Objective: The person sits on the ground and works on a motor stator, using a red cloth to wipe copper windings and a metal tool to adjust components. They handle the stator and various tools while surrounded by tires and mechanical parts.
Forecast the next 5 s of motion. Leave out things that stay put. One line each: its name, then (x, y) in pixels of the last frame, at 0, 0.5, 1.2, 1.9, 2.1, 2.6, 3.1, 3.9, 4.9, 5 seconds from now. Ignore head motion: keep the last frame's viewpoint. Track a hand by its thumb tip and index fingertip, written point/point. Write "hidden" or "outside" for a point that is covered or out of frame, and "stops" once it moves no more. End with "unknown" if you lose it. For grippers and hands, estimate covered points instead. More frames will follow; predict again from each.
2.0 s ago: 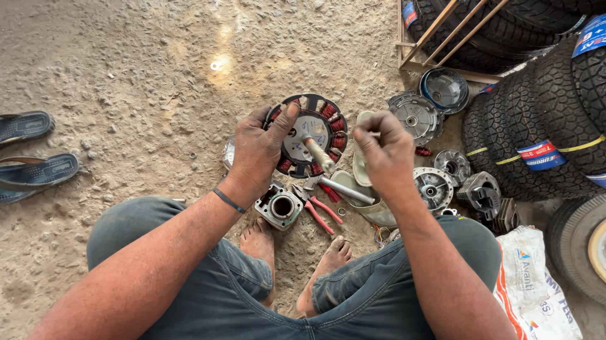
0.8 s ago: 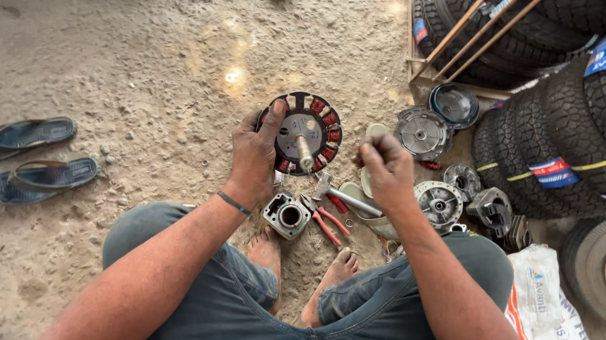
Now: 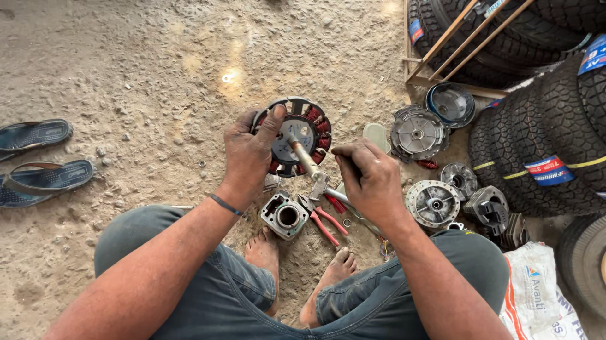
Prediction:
round motor stator with copper windings and shaft: (292, 138) (294, 140) (297, 154) (291, 150) (298, 136) (310, 126) (320, 129) (329, 137) (347, 146) (343, 149)
left hand: (278, 112)/(280, 121) (280, 115)/(283, 124) (288, 128)/(285, 137) (280, 122)/(282, 131) (280, 119)/(284, 127) (279, 103)/(296, 109) (282, 99)/(305, 121) (299, 114)/(318, 130) (304, 124)/(319, 119) (306, 120)/(314, 117)
right hand: (340, 156)/(339, 151) (352, 148)/(348, 144) (326, 165)/(326, 149) (328, 164)/(338, 162) (355, 140)/(369, 161) (384, 134)/(356, 144) (355, 146)/(345, 140) (360, 150)/(355, 143) (391, 140)/(371, 128) (386, 144)/(363, 133)

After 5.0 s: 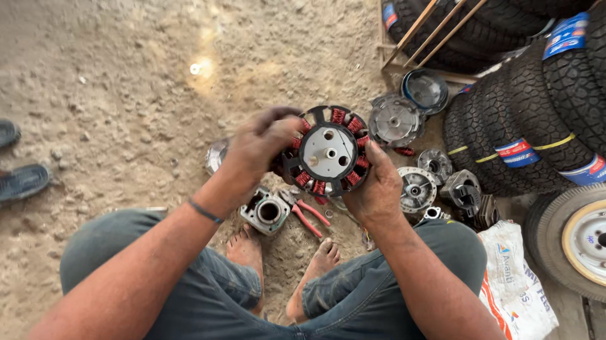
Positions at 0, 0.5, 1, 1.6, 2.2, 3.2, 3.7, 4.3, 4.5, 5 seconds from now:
round motor stator with copper windings and shaft: (329, 151) (297, 108) (267, 105) (264, 106) (283, 126) (245, 95) (259, 103) (260, 109) (261, 113) (278, 115)
red-handled pliers: (303, 212) (303, 212) (296, 212) (347, 161) (349, 156) (318, 183) (278, 180) (343, 166) (348, 153) (338, 158)
left hand: (290, 123)/(297, 118) (283, 98)/(281, 102) (250, 87)/(251, 88) (250, 89)/(246, 83) (292, 110)/(279, 101) (242, 71)/(235, 81) (251, 77)/(247, 73) (255, 83)/(251, 83) (257, 96)/(251, 92) (289, 114)/(270, 100)
right hand: (373, 145)/(348, 134) (350, 134)/(344, 136) (307, 225)/(312, 205) (343, 186)/(341, 183) (346, 178)/(358, 165) (322, 197)/(324, 191) (277, 185)/(282, 183) (341, 192)/(340, 167) (347, 188)/(350, 162) (341, 187)/(344, 166)

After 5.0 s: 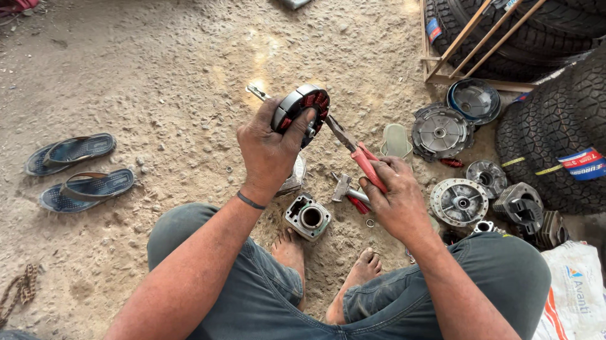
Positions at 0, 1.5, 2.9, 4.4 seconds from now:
round motor stator with copper windings and shaft: (301, 115) (290, 124) (306, 155) (320, 142)
red-handled pliers: (358, 153) (367, 151) (352, 216) (352, 216)
left hand: (310, 113)/(294, 103) (288, 100)/(283, 108) (287, 131)/(290, 122) (307, 126)/(305, 109)
right hand: (364, 182)/(367, 162) (363, 171)/(369, 167) (380, 163)/(349, 164) (355, 178)/(357, 176)

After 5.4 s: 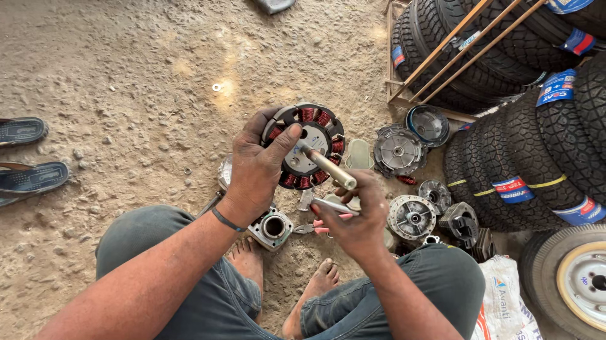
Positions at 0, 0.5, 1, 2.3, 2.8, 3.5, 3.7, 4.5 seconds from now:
round motor stator with copper windings and shaft: (303, 146) (302, 147) (300, 147) (302, 146) (300, 147) (282, 134) (276, 130) (287, 122)
red-handled pliers: (319, 227) (319, 227) (319, 227) (319, 227) (319, 227) (318, 235) (330, 207) (315, 186)
left hand: (297, 131)/(294, 117) (300, 131)/(294, 117) (298, 130)/(292, 117) (295, 124)/(292, 115) (289, 127)/(286, 117) (277, 115)/(270, 104) (273, 118)/(264, 106) (291, 120)/(279, 102)
right hand: (317, 204)/(340, 181) (345, 187)/(350, 174) (339, 183)/(344, 178) (358, 172)/(363, 175) (345, 181)/(355, 170) (318, 229)/(324, 228) (329, 216)/(330, 210) (307, 205)/(314, 202)

